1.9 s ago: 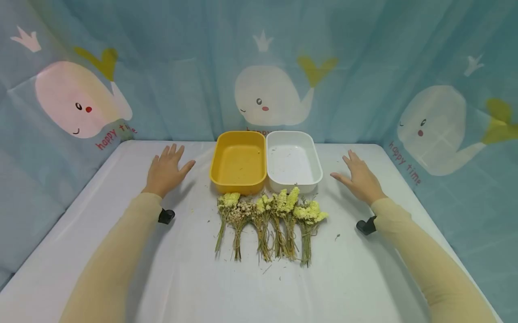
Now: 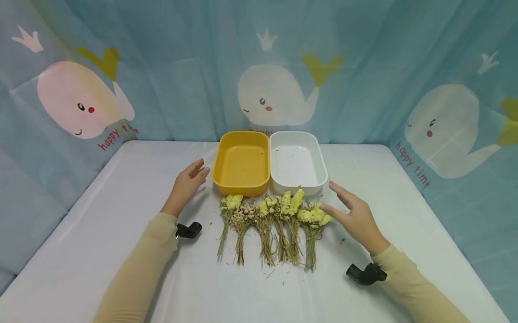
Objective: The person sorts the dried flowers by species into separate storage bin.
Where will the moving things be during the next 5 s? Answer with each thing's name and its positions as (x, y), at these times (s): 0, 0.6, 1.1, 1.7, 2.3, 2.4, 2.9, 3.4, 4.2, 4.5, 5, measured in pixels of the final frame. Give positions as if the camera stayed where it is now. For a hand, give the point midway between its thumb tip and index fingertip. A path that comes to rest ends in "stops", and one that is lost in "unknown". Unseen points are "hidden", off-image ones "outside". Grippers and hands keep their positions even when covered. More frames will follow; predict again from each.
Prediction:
small yellow dried flower bunch: (292, 214) (292, 214) (292, 214) (292, 214) (292, 214) (292, 214) (292, 214) (292, 213) (295, 209) (294, 203) (291, 186)
left hand: (197, 163) (202, 165) (205, 165) (205, 168) stops
right hand: (319, 196) (312, 207) (304, 213) (293, 222) (286, 223) (284, 223) (284, 222) (284, 225) (289, 219) (288, 213) (286, 195)

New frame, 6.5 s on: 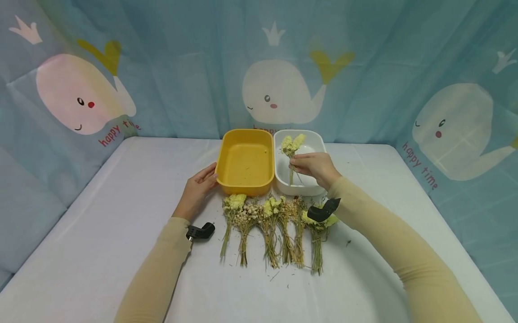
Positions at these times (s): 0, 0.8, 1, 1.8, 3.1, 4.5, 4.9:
right hand: (285, 159) (281, 156) (280, 159) (277, 166) (278, 168) (286, 162) (291, 162)

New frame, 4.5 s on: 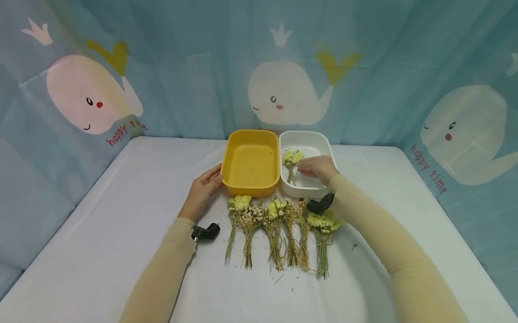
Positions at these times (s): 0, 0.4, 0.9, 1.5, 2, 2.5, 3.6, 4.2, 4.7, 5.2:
right hand: (292, 164) (297, 164) (302, 181) (315, 206) (325, 222) (330, 230) (325, 243) (320, 244) (317, 244) (317, 240)

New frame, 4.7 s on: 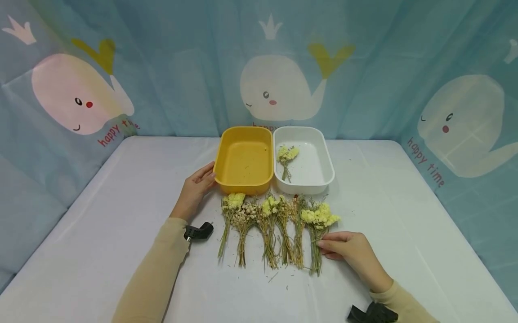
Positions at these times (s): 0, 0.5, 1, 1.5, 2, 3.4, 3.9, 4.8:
large yellow dried flower bunch: (317, 231) (318, 231) (319, 230) (322, 228) (322, 228) (321, 228) (326, 224) (314, 176)
right hand: (312, 241) (312, 238) (313, 240) (315, 239) (315, 239) (313, 240) (316, 235) (306, 187)

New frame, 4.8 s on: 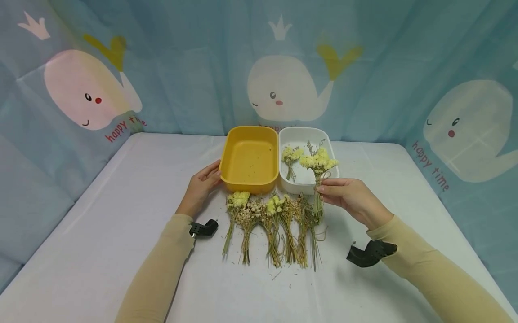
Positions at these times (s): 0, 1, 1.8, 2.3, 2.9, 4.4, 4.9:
large yellow dried flower bunch: (319, 177) (307, 155) (304, 156) (302, 160) stops
right hand: (311, 187) (300, 161) (297, 160) (294, 166) (294, 168) (314, 187) (316, 202)

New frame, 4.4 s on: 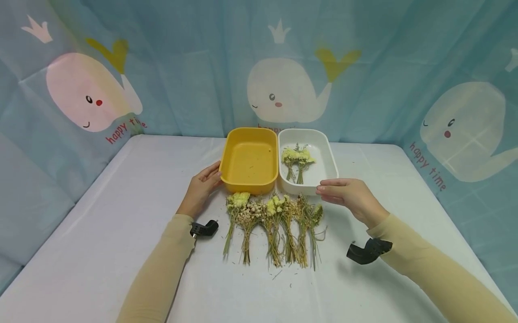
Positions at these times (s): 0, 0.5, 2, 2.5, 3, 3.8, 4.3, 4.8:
thin green dried flower sprig: (312, 226) (312, 226) (312, 226) (312, 226) (311, 225) (318, 222) (318, 207) (318, 185)
right hand: (313, 187) (315, 202) (315, 223) (306, 231) (300, 235) (307, 232) (308, 219) (306, 199)

